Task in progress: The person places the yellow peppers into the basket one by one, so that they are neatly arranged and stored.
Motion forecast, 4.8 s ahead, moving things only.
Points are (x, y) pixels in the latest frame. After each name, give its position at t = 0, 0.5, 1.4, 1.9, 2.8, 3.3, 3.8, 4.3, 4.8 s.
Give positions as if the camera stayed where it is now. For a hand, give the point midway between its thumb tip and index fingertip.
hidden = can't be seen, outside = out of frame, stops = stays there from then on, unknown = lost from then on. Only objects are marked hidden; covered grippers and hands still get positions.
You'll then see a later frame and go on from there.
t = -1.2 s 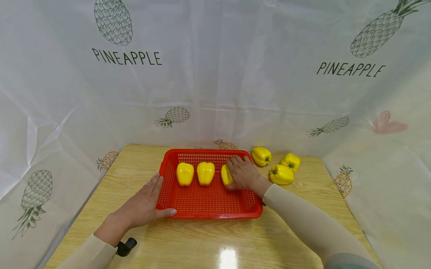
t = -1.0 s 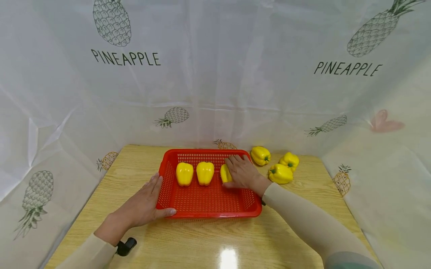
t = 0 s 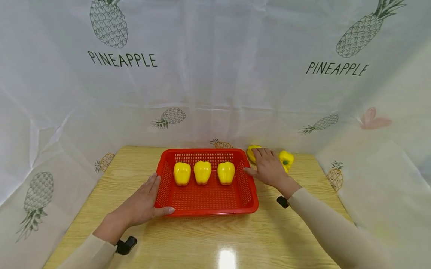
yellow bell pepper: (275, 172) (275, 172) (274, 171) (275, 174) (265, 183) (264, 183) (262, 182) (263, 181) (269, 169)
right hand: (250, 161) (275, 163) (277, 172) (281, 175) (272, 188) (267, 185) (265, 186) (265, 185) (273, 172)

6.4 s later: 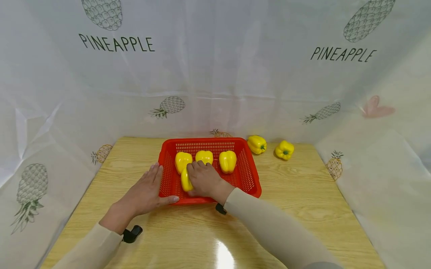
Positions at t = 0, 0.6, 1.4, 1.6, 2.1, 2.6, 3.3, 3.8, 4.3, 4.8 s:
yellow bell pepper: (189, 179) (181, 184) stops
right hand: (188, 183) (180, 188) (178, 188) (178, 188) (180, 187) (181, 184) (201, 172) (246, 155) (268, 145) (261, 146)

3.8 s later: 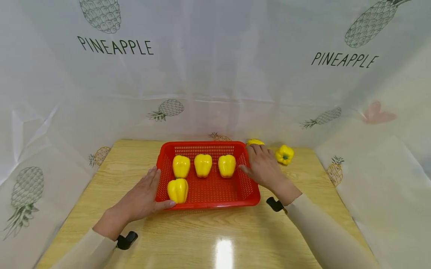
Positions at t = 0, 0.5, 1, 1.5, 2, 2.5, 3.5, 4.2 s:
yellow bell pepper: (255, 144) (255, 144) (256, 147) (254, 146) (256, 151) (263, 160) (267, 159) (268, 160)
right hand: (245, 160) (267, 149) (261, 150) (258, 151) (259, 152) (265, 160) (266, 159) (271, 163)

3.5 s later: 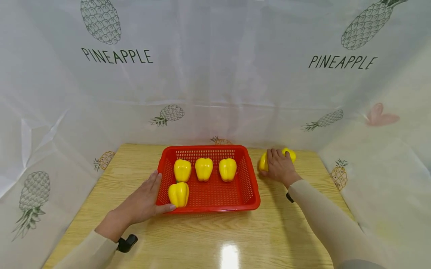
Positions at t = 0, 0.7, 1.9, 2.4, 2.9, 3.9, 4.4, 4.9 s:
yellow bell pepper: (267, 162) (268, 164) (270, 156) (238, 159) (212, 178) (201, 190) stops
right hand: (267, 162) (272, 166) (276, 159) (243, 163) (214, 181) (201, 195) stops

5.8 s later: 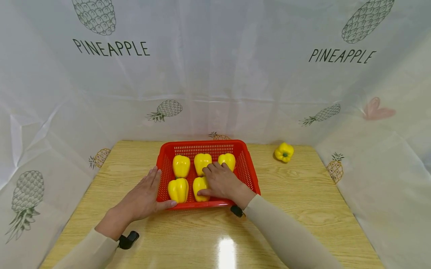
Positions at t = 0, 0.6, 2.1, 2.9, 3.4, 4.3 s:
yellow bell pepper: (284, 152) (284, 152) (283, 152) (282, 151) (278, 153) (282, 162)
right hand: (201, 185) (215, 176) (289, 152) (282, 155) (281, 153) (281, 164)

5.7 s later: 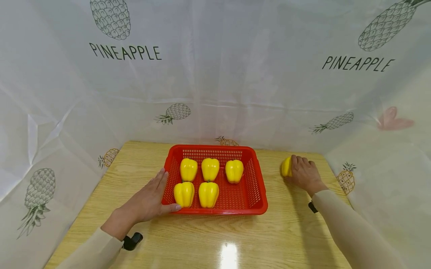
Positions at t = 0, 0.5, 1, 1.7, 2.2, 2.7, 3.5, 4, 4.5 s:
yellow bell pepper: (289, 167) (290, 166) (286, 163) (256, 159) (239, 180) (237, 188) (236, 192) stops
right hand: (293, 172) (295, 171) (291, 167) (260, 162) (240, 184) (238, 192) (236, 198) stops

